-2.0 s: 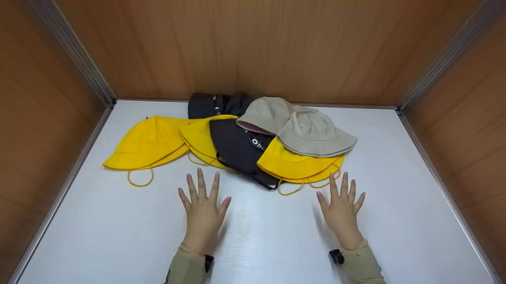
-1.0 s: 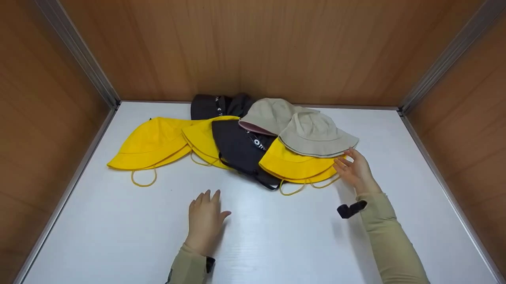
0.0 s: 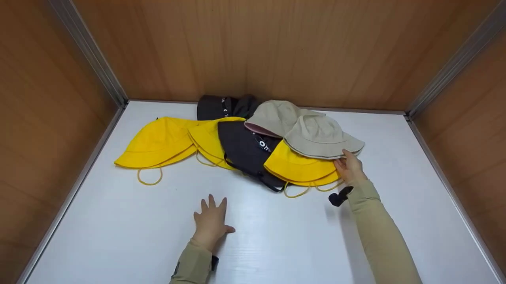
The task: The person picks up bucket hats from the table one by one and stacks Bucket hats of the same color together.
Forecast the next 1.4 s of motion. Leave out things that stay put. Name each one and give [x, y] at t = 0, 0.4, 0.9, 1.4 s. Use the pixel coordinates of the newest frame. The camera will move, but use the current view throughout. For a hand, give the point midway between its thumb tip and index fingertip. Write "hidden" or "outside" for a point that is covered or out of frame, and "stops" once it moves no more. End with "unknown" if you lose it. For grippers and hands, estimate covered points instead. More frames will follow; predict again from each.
beige bucket hat with dark trim: [323, 137] [322, 136] [326, 133] [323, 124]
right hand: [340, 151] [332, 148] [340, 141] [338, 133]

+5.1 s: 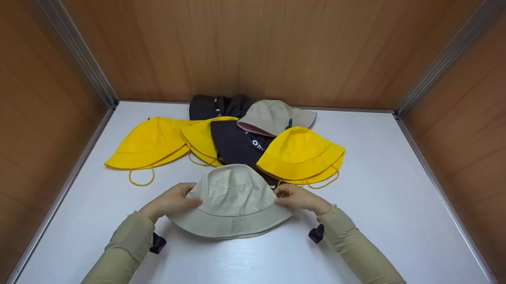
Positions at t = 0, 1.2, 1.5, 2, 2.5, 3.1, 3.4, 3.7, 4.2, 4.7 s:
beige bucket hat with dark trim: [232, 201] [197, 210] [195, 210] [188, 209] [188, 209] [190, 209] [180, 207] stops
left hand: [202, 199] [156, 205] [151, 206] [143, 208] [144, 207] [144, 202] [158, 197] [192, 205] [215, 206] [225, 176]
right hand: [271, 201] [231, 210] [227, 209] [222, 210] [221, 209] [228, 208] [238, 207] [252, 203] [298, 199] [308, 200]

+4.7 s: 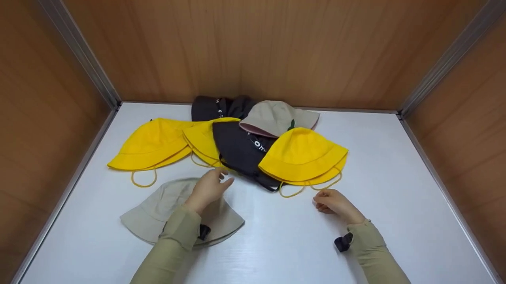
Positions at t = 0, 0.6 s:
left hand: [227, 178] [229, 130]

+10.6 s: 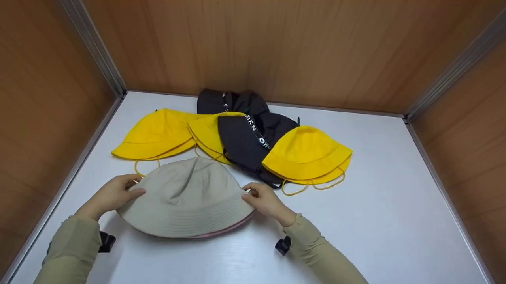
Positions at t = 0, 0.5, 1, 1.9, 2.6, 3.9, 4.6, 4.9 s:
beige bucket hat with pink lining: [187, 198] [180, 190] [178, 203] [182, 205] [184, 205] [178, 203] stops
left hand: [143, 190] [130, 183] [131, 193] [131, 200] [133, 201] [183, 186] [244, 196] [257, 199]
right hand: [237, 194] [232, 191] [226, 202] [229, 206] [231, 207] [281, 208] [299, 211] [299, 210]

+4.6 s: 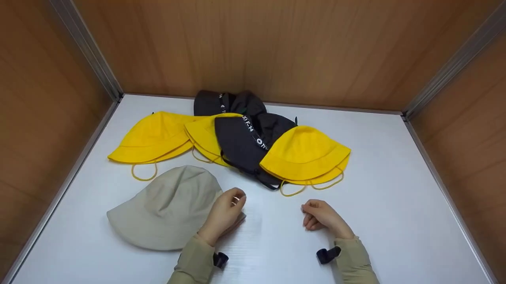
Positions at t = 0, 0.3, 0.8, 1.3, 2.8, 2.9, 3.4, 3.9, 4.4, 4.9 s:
yellow bucket hat with chin cord: [305, 155] [305, 155] [305, 155] [305, 155] [306, 154] [306, 154] [308, 154] [311, 153] [296, 167] [292, 175]
left hand: [242, 198] [255, 200] [257, 202] [256, 202] [257, 202] [257, 202] [257, 203] [247, 182] [259, 178] [263, 184]
right hand: [298, 211] [298, 211] [299, 210] [322, 178] [328, 161] [329, 161] [331, 163] [335, 161] [324, 168] [319, 173]

